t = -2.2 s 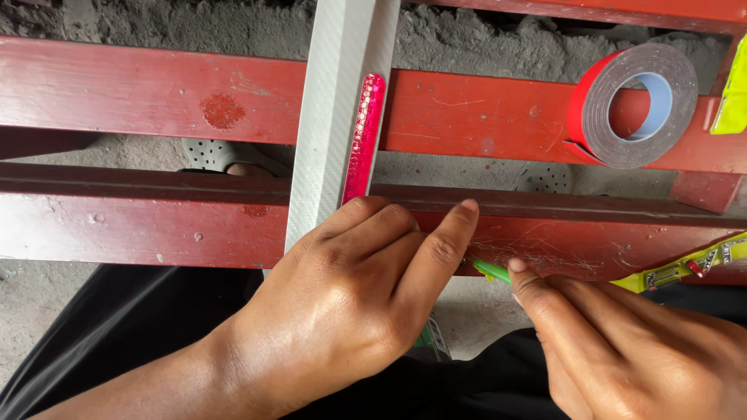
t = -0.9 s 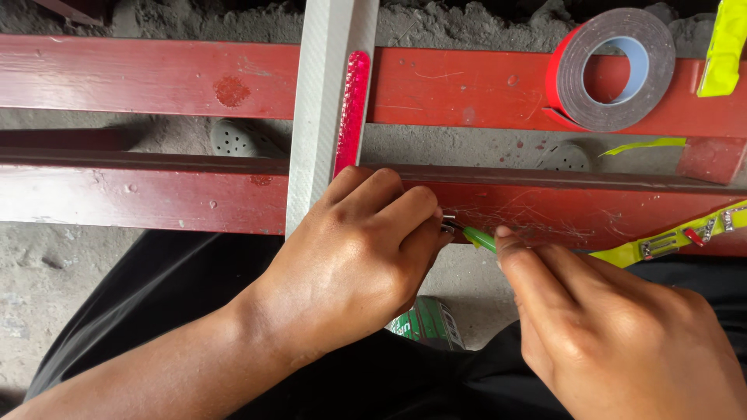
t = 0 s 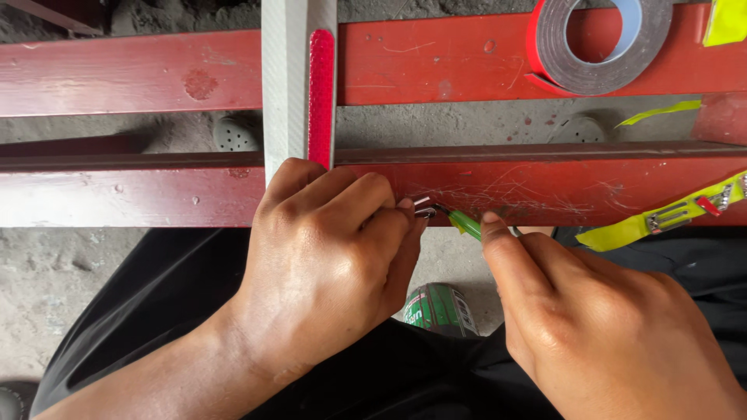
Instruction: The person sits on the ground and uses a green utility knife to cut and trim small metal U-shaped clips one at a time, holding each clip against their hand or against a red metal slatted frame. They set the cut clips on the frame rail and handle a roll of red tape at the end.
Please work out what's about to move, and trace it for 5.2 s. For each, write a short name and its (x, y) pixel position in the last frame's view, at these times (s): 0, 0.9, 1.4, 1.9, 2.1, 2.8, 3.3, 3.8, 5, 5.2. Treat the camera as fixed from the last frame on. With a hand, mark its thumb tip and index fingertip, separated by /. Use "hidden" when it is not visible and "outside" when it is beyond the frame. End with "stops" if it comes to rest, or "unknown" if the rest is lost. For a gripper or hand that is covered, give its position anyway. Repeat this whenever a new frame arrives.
green utility knife: (469, 226) (483, 227) (492, 219) (475, 208) (482, 216) (511, 254) (511, 252) (598, 245) (723, 413) outside
small chrome clip with red tape backing: (421, 208) (431, 205) (417, 171) (410, 170) (412, 173) (423, 184) (423, 196) (416, 182) outside outside
left hand: (415, 223)/(387, 243) (425, 213)/(416, 236) (412, 185)/(409, 184) (407, 181)/(401, 198) (409, 184)/(403, 197) (423, 196)/(411, 215) (421, 212)/(408, 216) (413, 199)/(396, 156) outside outside
right hand: (520, 268)/(511, 234) (513, 275)/(507, 237) (525, 251)/(530, 228) (501, 240)/(505, 206) (504, 245)/(512, 221) (507, 270)/(512, 251) (507, 265)/(509, 243) (574, 238)/(586, 201) (728, 396)/(606, 391) outside

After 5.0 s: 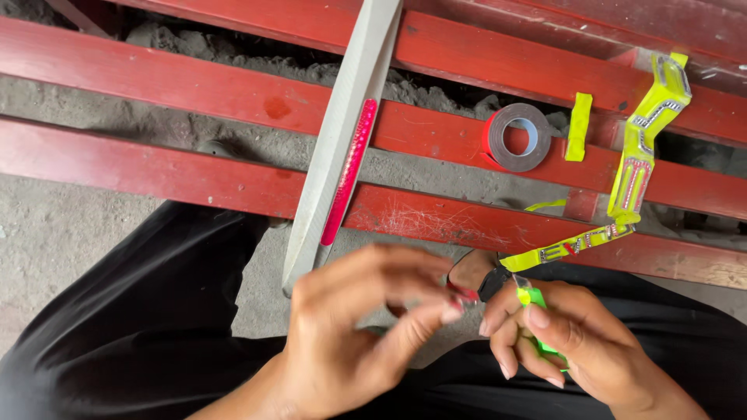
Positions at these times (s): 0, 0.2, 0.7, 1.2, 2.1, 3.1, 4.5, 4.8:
green utility knife: (537, 322) (506, 340) (496, 382) (501, 382) (553, 355) (571, 348) (533, 373) (534, 367)
small chrome clip with red tape backing: (463, 296) (475, 332) (482, 416) outside (499, 386) (489, 340) (488, 389) (489, 395)
left hand: (457, 309)/(449, 295) (462, 342)/(455, 322) outside/(455, 402) outside/(479, 416) (463, 397)/(500, 395) (476, 347)/(479, 344) (483, 404)/(498, 367) (482, 412)/(506, 377)
right hand: (536, 307)/(491, 327) (491, 351)/(489, 342) (480, 392)/(475, 368) (490, 408)/(470, 391) (515, 370)/(520, 399) (524, 341)/(506, 350) (532, 391)/(519, 343) (538, 387)/(515, 343)

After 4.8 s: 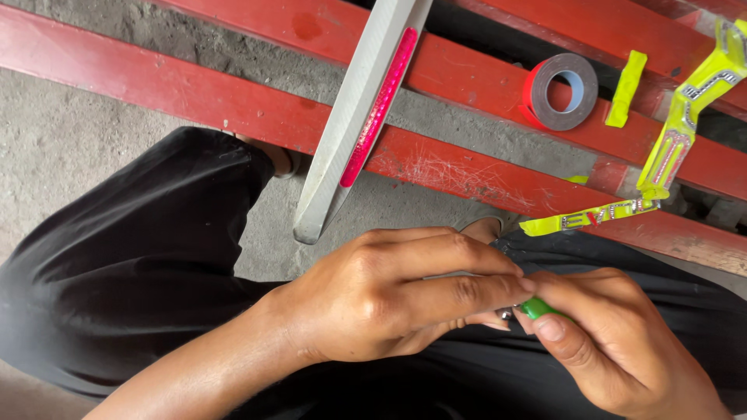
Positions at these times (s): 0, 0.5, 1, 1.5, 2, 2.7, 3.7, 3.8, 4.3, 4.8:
green utility knife: (538, 309) (540, 302) (539, 301) (527, 299) (575, 295) (591, 367) (549, 364) (590, 373) (655, 314) (556, 288)
small chrome clip with red tape backing: (505, 312) (492, 317) (491, 314) (496, 305) (500, 292) (501, 301) (497, 295) (498, 310) (508, 299) (480, 254)
left hand: (495, 329)/(527, 294) (473, 314)/(501, 294) (475, 325)/(497, 290) (489, 323)/(503, 287) (500, 318)/(508, 282) (487, 321)/(506, 298) (488, 307)/(504, 299) (488, 309)/(502, 305) (490, 303)/(501, 291) (480, 269)/(477, 245)
right hand: (541, 326)/(520, 287) (522, 316)/(514, 297) (501, 303)/(511, 261) (505, 289)/(523, 252) (540, 288)/(562, 259) (503, 326)/(522, 308) (500, 307)/(509, 294) (516, 309)/(534, 302) (594, 284)/(595, 309) (541, 295)/(508, 267)

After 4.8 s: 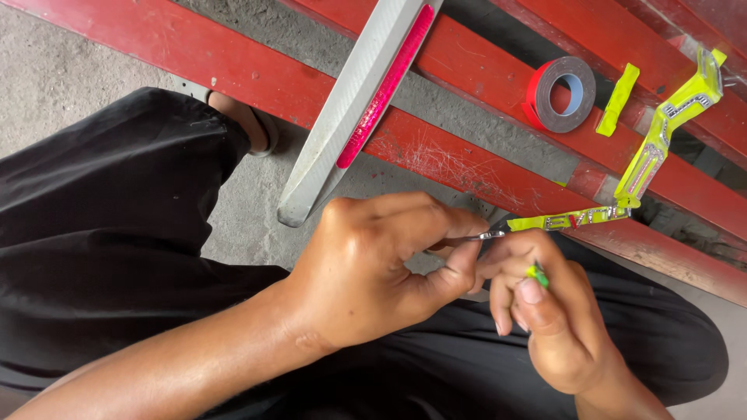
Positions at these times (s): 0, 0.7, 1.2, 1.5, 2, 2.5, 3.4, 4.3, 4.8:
green utility knife: (538, 276) (485, 263) (479, 264) (478, 269) (501, 320) (491, 284) (472, 295) (535, 276) (542, 276)
small chrome clip with red tape backing: (481, 237) (490, 236) (491, 234) (487, 242) (480, 247) (488, 247) (488, 247) (470, 235) (491, 254)
left hand: (479, 252)/(478, 228) (477, 264)/(471, 247) (487, 257)/(473, 249) (477, 249)/(464, 245) (475, 258)/(464, 246) (474, 256)/(464, 253) (476, 254)/(476, 245) (457, 242)/(456, 227) (480, 261)/(493, 236)
right hand: (525, 282)/(492, 256) (475, 268)/(445, 247) (464, 271)/(439, 254) (473, 272)/(428, 270) (488, 264)/(467, 317) (468, 286)/(458, 271) (463, 280)/(438, 305) (494, 277)/(513, 236) (494, 279)/(488, 254)

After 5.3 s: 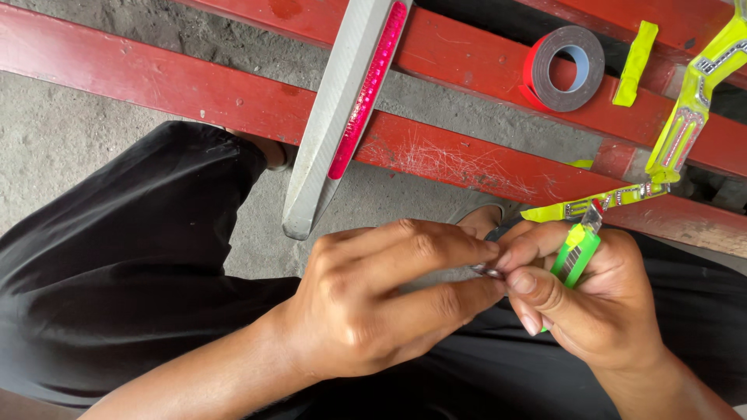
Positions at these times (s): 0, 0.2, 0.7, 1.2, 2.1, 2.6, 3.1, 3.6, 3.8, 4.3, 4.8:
green utility knife: (568, 268) (563, 265) (560, 288) (598, 283) (613, 269) (604, 275) (591, 290) (609, 278) (608, 280) (607, 300) (597, 334)
small chrome clip with red tape backing: (487, 271) (500, 273) (489, 326) (508, 306) (519, 258) (506, 256) (496, 266) (510, 256) (508, 258) (493, 273) (501, 342)
left hand: (474, 296)/(489, 278) (479, 294)/(500, 272) (458, 348)/(508, 386) (478, 360)/(509, 365) (481, 298)/(506, 263) (490, 287)/(488, 286) (477, 296)/(502, 287) (509, 337)/(442, 315) (478, 262)/(470, 239) (467, 264)/(483, 279) (494, 351)/(502, 315)
right hand: (525, 277)/(512, 268) (521, 276)/(507, 267) (503, 324)/(492, 304) (530, 308)/(523, 297) (560, 270)/(573, 268) (541, 272)/(557, 263) (534, 290)/(545, 272) (549, 274)/(565, 260) (543, 277)/(559, 255) (514, 286)/(534, 237) (591, 340)/(571, 319)

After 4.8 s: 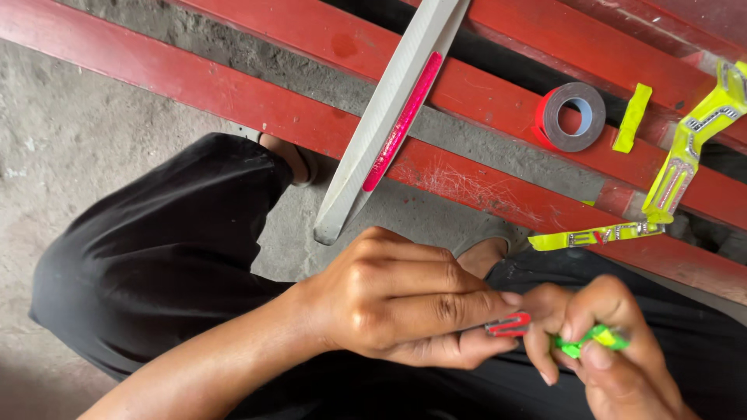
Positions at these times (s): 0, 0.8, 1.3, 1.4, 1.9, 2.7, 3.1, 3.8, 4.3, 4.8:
green utility knife: (589, 342) hidden hidden hidden hidden hidden (538, 352) (557, 363) (540, 356) (568, 370)
small chrome clip with red tape backing: (508, 324) (532, 372) (537, 378) (538, 379) (532, 368) (528, 359) (529, 357) (529, 363) (524, 355) (526, 349)
left hand: (501, 334)/(510, 300) (511, 392)/(536, 342) (515, 400)/(532, 348) (516, 402)/(536, 349) (510, 383)/(539, 341) (511, 375)/(536, 333) (513, 372)/(537, 330) (512, 386)/(538, 347) (505, 370)/(533, 335) (495, 346)/(530, 324)
right hand: (584, 346)/(567, 329) (517, 361)/(532, 317) (527, 372)/(543, 325) (528, 375)/(543, 326) (505, 355)/(517, 339) (523, 357)/(526, 341) (520, 369)/(526, 362) (531, 382)/(519, 370) (525, 372)/(518, 356) (539, 383)/(536, 368)

